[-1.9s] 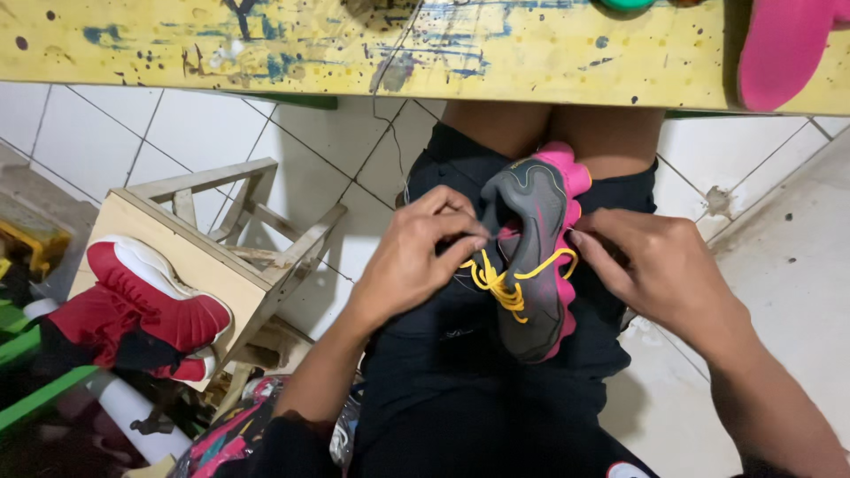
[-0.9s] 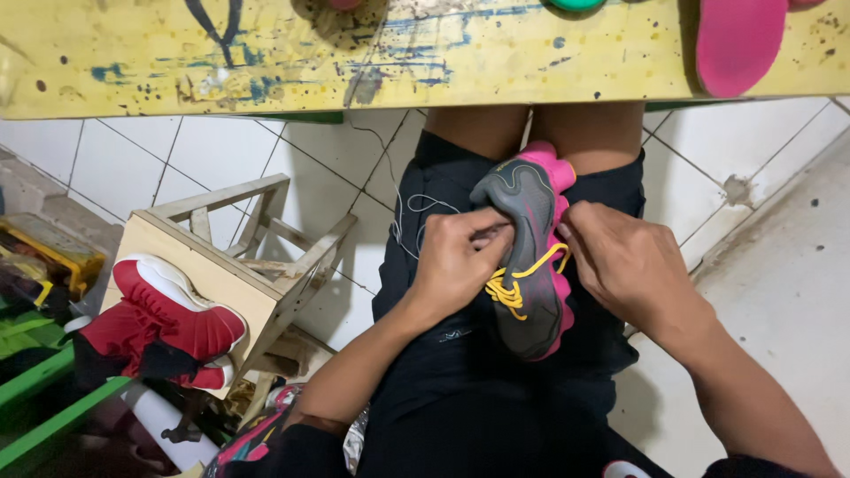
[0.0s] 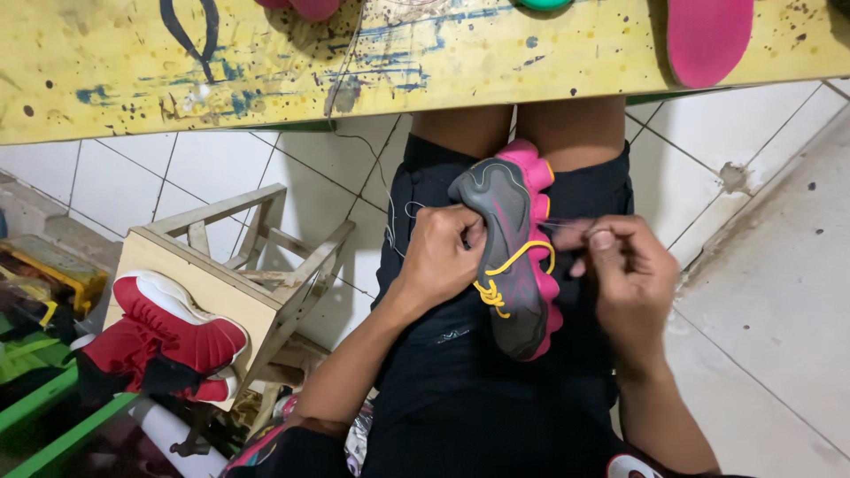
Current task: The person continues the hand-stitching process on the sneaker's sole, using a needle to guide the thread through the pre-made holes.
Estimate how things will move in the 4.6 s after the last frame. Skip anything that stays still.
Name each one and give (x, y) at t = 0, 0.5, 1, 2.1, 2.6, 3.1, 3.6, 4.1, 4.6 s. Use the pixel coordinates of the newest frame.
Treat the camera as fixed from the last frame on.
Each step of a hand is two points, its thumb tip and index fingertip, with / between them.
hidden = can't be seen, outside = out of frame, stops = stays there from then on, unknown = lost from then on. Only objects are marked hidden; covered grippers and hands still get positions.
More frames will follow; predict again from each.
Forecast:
pink thread: (571, 222) (563, 218) (629, 243) hidden hidden hidden (588, 222) stops
light gray thread: (392, 208) (398, 207) (396, 203) (385, 196) (386, 199) (388, 203) (413, 264) (394, 172) (394, 172)
left hand: (482, 230)/(462, 250) (485, 227)/(483, 232) (470, 240)/(462, 253) (436, 215)/(444, 233) (489, 236)/(477, 240) (483, 228)/(463, 247) (410, 187)/(412, 222) (521, 250)/(487, 251) (501, 250)/(507, 230)
right hand: (596, 230)/(587, 240) (561, 224)/(560, 209) (757, 268)/(765, 289) (530, 251)/(522, 243) (529, 249)/(546, 233) (530, 250)/(557, 235) (568, 267)/(573, 252) (473, 435)/(479, 428) (594, 266)/(569, 238)

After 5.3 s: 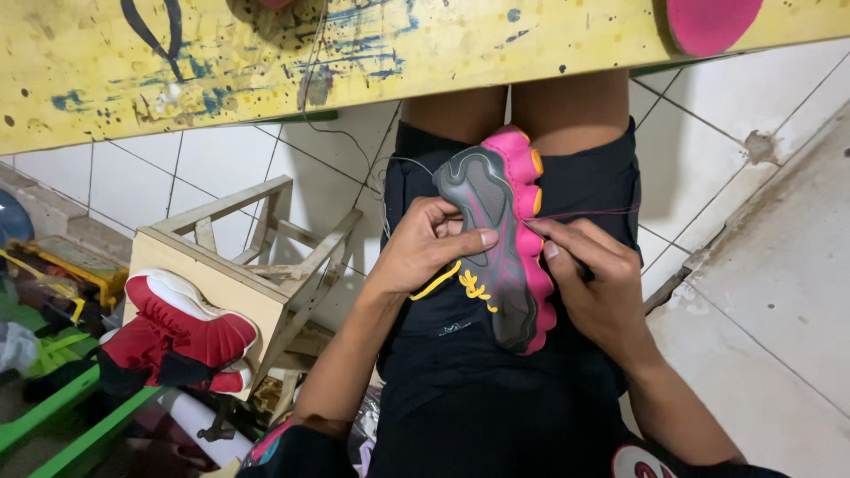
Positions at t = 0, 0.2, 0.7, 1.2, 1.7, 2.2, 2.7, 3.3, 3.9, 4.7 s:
stitching awl needle: (574, 259) (575, 257) (562, 249) (555, 222) (554, 220) (563, 229) (565, 229) hidden hidden hidden
light gray thread: (388, 162) (388, 162) (388, 162) (388, 162) (388, 162) (384, 174) (385, 172) (383, 183) (392, 193) (391, 193)
left hand: (496, 243)/(502, 216) (498, 242)/(503, 213) (493, 237)/(470, 239) (497, 225)/(458, 230) (484, 217)/(479, 219) (466, 219)/(460, 240) (478, 231)/(475, 230) (470, 215)/(478, 219) (492, 234)/(500, 233) (490, 234)/(498, 237)
right hand: (549, 237)/(527, 221) (551, 238)/(529, 223) (548, 231)/(526, 224) (534, 212)/(546, 224) (533, 214)/(544, 218) (540, 225)/(545, 232) (548, 231)/(547, 224) (539, 229)/(562, 225) (541, 222)/(550, 230) (544, 225)/(546, 232)

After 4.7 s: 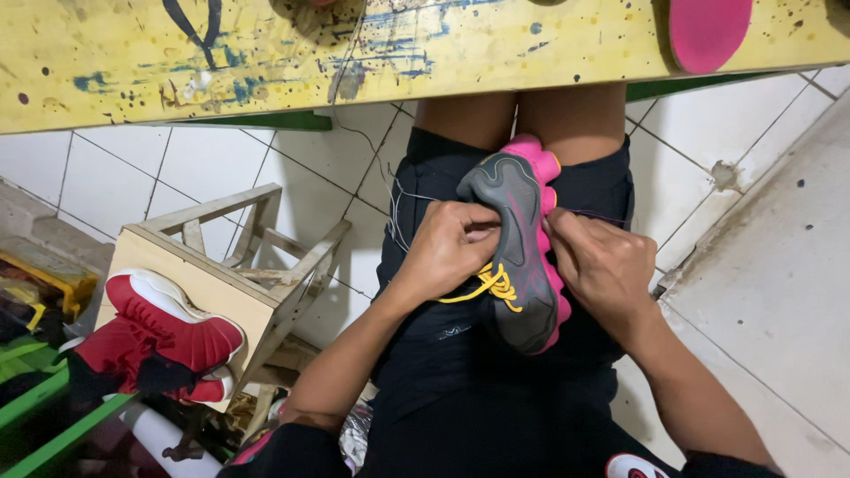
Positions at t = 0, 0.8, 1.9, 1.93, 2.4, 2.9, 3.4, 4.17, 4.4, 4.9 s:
stitching awl needle: hidden (586, 248) (587, 245) (587, 245) (572, 235) (552, 224) (584, 221) (629, 216) (642, 215) hidden
left hand: (499, 233)/(506, 236) (459, 222)/(480, 222) (503, 223)/(488, 241) (503, 222)/(489, 240) (504, 226)/(496, 233) (500, 223)/(490, 230) (487, 234)/(488, 236) (501, 228)/(505, 220) (499, 237)/(504, 244) (499, 229)/(478, 248)
right hand: (551, 223)/(552, 231) (549, 232)/(541, 226) (554, 228)/(543, 224) (555, 228)/(543, 224) (551, 227)/(558, 222) (531, 224)/(546, 218) (551, 230)/(560, 229) (549, 224)/(564, 226) (644, 209)/(663, 203) (594, 247)/(583, 248)

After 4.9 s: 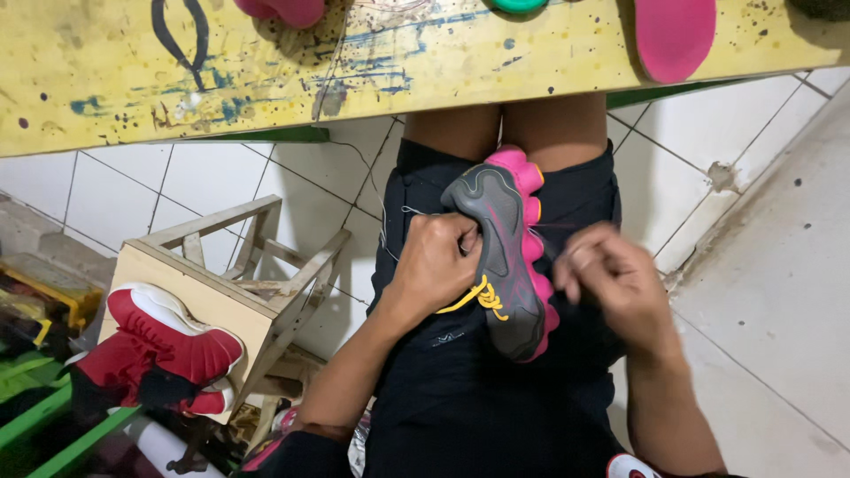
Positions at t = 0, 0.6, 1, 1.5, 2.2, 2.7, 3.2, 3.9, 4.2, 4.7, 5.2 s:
stitching awl needle: hidden hidden hidden (559, 236) hidden hidden hidden (619, 242) (602, 249) (574, 262) (573, 261)
pink thread: (564, 228) (549, 236) (608, 251) (545, 228) hidden hidden hidden (571, 216) (572, 206) stops
light gray thread: (388, 216) (394, 212) (396, 209) (431, 234) (393, 207) (386, 208) (382, 199) (377, 213) (382, 206) stops
left hand: (484, 236)/(464, 255) (450, 241)/(455, 252) (448, 241)/(469, 234) (410, 232)/(422, 235) (477, 234)/(485, 234) (484, 240)/(476, 251) (478, 234)/(475, 253) (467, 241)/(478, 248) (477, 242)/(460, 248) (483, 236)/(471, 246) (489, 236)/(468, 248)
right hand: (577, 252)/(567, 253) (563, 248)/(552, 267) (754, 296)/(772, 271) (524, 253)/(548, 238) (529, 254)/(538, 217) (527, 254)/(541, 237) (526, 256)/(531, 240) (642, 180)/(664, 163) (642, 222)/(629, 191) (539, 246)/(525, 234) (540, 246)/(525, 235)

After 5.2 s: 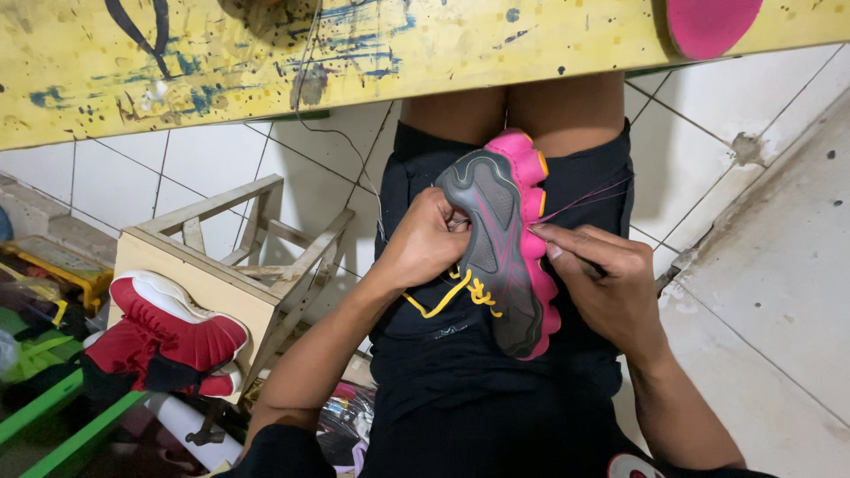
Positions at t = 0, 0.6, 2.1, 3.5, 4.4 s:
gray sneaker with pink sole and yellow laces: (503, 244) (504, 242) (511, 270) (514, 261) (504, 256)
stitching awl needle: (584, 263) (581, 252) (550, 242) hidden hidden
pink thread: (584, 200) (584, 200) (584, 200) (588, 210) (614, 222)
light gray thread: (377, 199) (377, 199) (367, 212) (378, 222) (377, 213)
left hand: (494, 230)/(471, 243) (491, 229)/(485, 235) (493, 234)/(487, 247) (501, 244)/(478, 251) (467, 237)/(444, 259)
right hand: (548, 245)/(531, 233) (555, 234)/(535, 228) (546, 240)/(548, 251) (574, 268)/(566, 280) (760, 247)/(744, 251)

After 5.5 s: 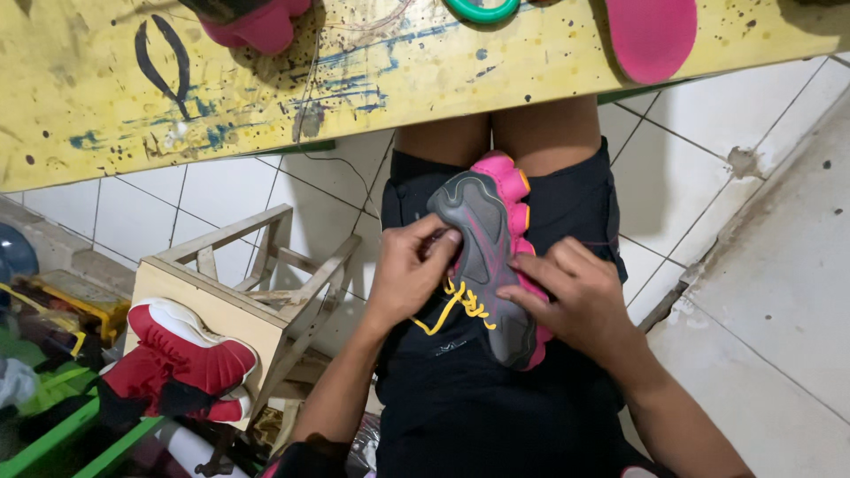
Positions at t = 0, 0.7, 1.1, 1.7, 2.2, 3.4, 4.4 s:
stitching awl needle: hidden hidden hidden hidden (553, 296) (551, 256) hidden
pink thread: hidden (586, 236) (583, 238) (556, 240) (548, 222) stops
light gray thread: (371, 212) (375, 220) (374, 225) (370, 229) (370, 229) (370, 229) (364, 236)
left hand: (455, 238)/(465, 231) (477, 251)/(463, 273) (469, 251)/(465, 277) (485, 276)/(423, 269) (471, 281)/(423, 291) (487, 268)/(440, 276) (457, 259)/(457, 264)
right hand: (499, 284)/(516, 266) (488, 282)/(535, 272) (485, 284)/(526, 267) (611, 255)/(597, 215) (522, 281)/(502, 268) (526, 261)/(520, 257) (526, 257)/(541, 254)

